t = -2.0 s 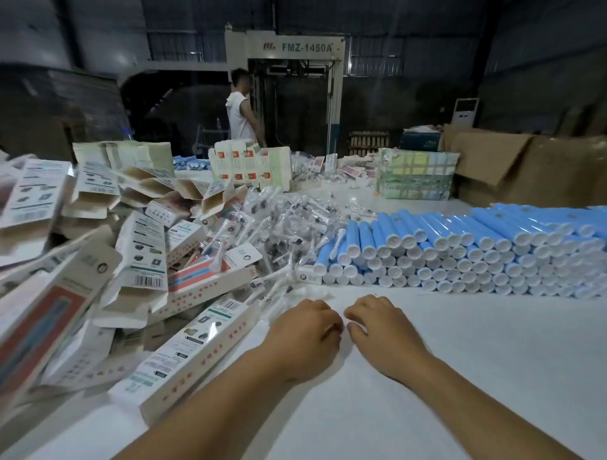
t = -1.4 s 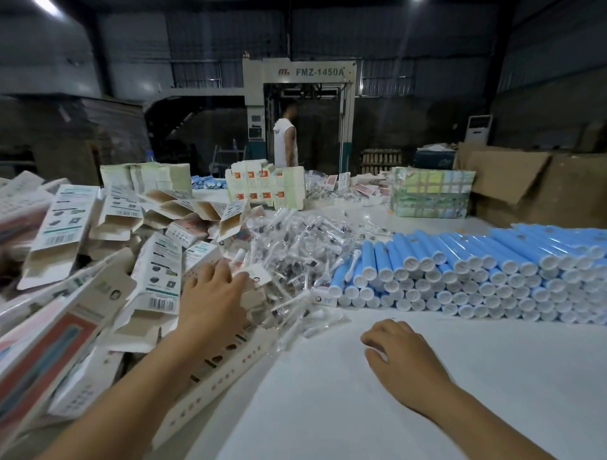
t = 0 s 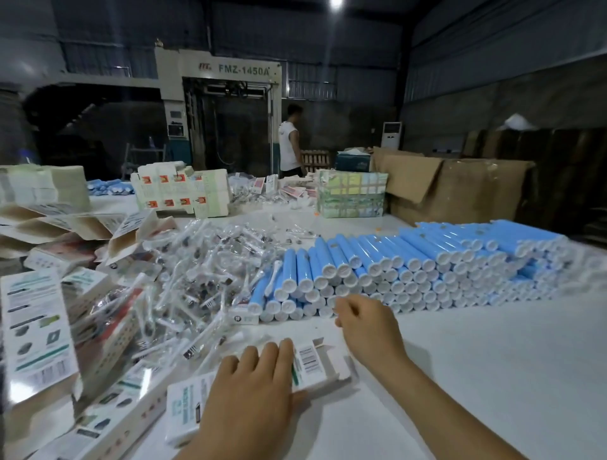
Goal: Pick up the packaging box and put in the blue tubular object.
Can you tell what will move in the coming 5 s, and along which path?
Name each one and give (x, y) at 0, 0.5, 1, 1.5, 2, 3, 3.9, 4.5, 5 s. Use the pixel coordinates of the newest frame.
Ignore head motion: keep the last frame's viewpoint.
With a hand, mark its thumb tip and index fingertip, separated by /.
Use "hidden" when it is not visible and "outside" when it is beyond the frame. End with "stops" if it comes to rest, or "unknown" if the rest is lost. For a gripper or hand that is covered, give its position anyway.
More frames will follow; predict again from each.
white printed toothbrush box: (256, 389) (268, 376) (253, 382) (261, 391) (265, 409) (270, 409) (282, 388) (275, 382) (278, 395)
blue tubular toothbrush handle: hidden (421, 245) (412, 228) (357, 344) hidden hidden hidden hidden hidden
left hand: (312, 400)/(276, 359) (292, 363)/(278, 363) (303, 384)/(274, 353) (317, 374)/(295, 321) (321, 399)/(303, 348) (325, 405)/(309, 357) (329, 385)/(298, 348) (325, 373)/(295, 335) (333, 385)/(301, 347)
right hand: (339, 301)/(344, 328) (407, 240)/(409, 240) (409, 204)/(427, 165) (373, 320)/(389, 308) (272, 308)/(261, 312) (235, 282)/(221, 257) (368, 322)/(353, 325) (350, 353)/(348, 330) (340, 349)/(340, 354)

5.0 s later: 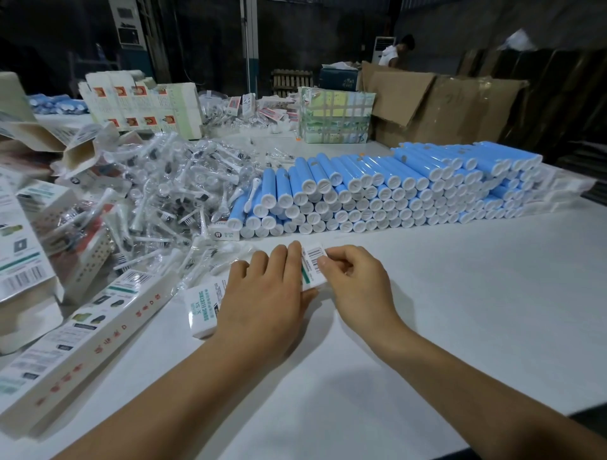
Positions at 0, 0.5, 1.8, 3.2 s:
right hand: (318, 254)/(317, 257) (344, 236)/(330, 244) (335, 257)/(322, 236) (326, 266)/(320, 248)

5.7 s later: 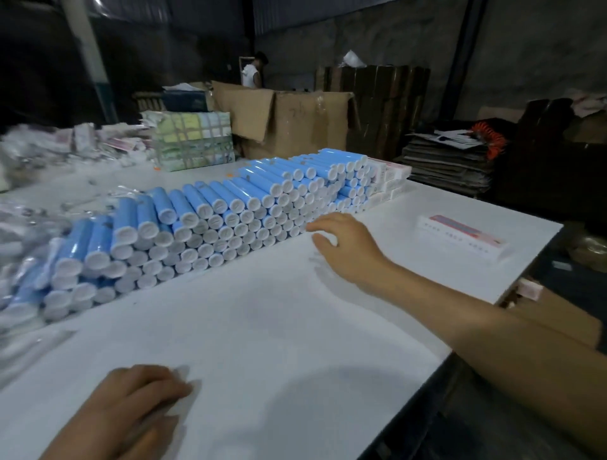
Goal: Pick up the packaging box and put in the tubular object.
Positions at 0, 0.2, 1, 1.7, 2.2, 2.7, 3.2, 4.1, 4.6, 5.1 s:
white printed toothbrush box: outside outside outside outside outside (25, 420) (41, 435) (66, 416) (50, 423) (54, 444)
blue tubular toothbrush handle: hidden hidden hidden hidden hidden hidden hidden (246, 161) (231, 298) hidden
right hand: (314, 234)/(304, 227) (173, 308)/(163, 302) (178, 352)/(153, 362) (168, 354)/(149, 359) (157, 353)/(141, 357) (214, 309)/(184, 300) (226, 190)/(216, 198) (239, 163)/(249, 157) (226, 285)/(261, 244) (185, 272)/(171, 298)

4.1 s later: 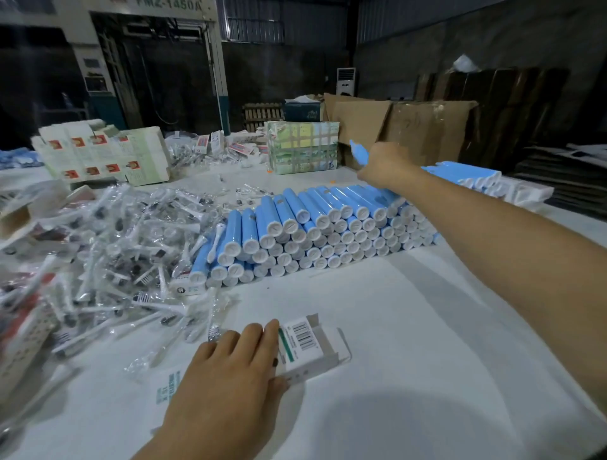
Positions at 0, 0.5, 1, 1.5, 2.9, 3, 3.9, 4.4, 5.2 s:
white printed toothbrush box: (242, 372) (242, 359) (269, 370) (285, 380) (221, 348) (222, 348) (236, 363) (237, 357) (225, 370)
blue tubular toothbrush handle: (372, 171) (360, 301) hidden hidden hidden hidden hidden hidden hidden
left hand: (284, 376)/(263, 338) (275, 374)/(257, 338) (296, 376)/(280, 311) (300, 396)/(283, 323) (259, 339)/(235, 285) (260, 339)/(234, 285) (285, 362)/(261, 299) (279, 349)/(254, 286) (280, 375)/(249, 314)
right hand: (365, 173)/(375, 167) (358, 288)/(393, 254) (331, 270)/(321, 292) (210, 329)/(211, 325) (308, 312)/(296, 295) (303, 316)/(300, 290) (296, 320)/(289, 321) (297, 304)/(275, 304) (299, 314)/(271, 318)

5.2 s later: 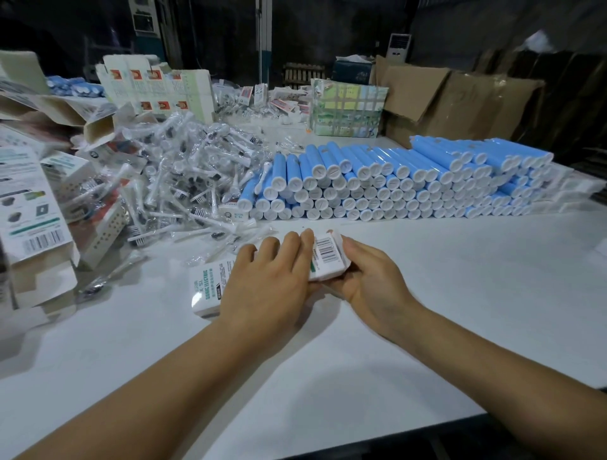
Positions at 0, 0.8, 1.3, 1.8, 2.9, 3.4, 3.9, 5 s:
white printed toothbrush box: (270, 272) (281, 275) (271, 276) (271, 263) (428, 203) outside outside outside
left hand: (313, 288)/(292, 235) (326, 281)/(305, 229) (325, 273)/(297, 228) (320, 260)/(300, 204) unknown
right hand: (339, 238)/(314, 237) (340, 246)/(326, 228) (331, 248)/(327, 229) (322, 242)/(329, 209) (413, 236)/(410, 203) outside (469, 208)/(455, 205) (337, 287)/(320, 285)

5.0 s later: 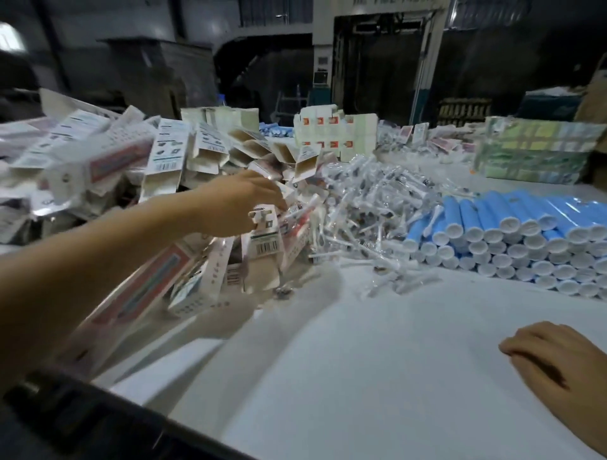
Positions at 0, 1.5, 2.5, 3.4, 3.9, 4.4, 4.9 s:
white printed toothbrush box: (260, 223) (408, 327) (408, 312) (430, 351) (425, 351) (431, 329) (443, 333)
white brush head in clear wrapper: (381, 282) (381, 282) (381, 282) (381, 282) (363, 272) (582, 326) hidden
left hand: (249, 216)/(291, 203) (466, 346)/(428, 308) (478, 328)/(437, 291) (504, 369)/(482, 300) (497, 369)/(473, 316) (509, 344)/(478, 271) (523, 350)/(481, 284)
right hand: (519, 370)/(498, 359) (559, 338)/(535, 337) (566, 199)/outside (450, 262)/(445, 265) (359, 268)/(353, 271) outside (555, 302)/(528, 290)

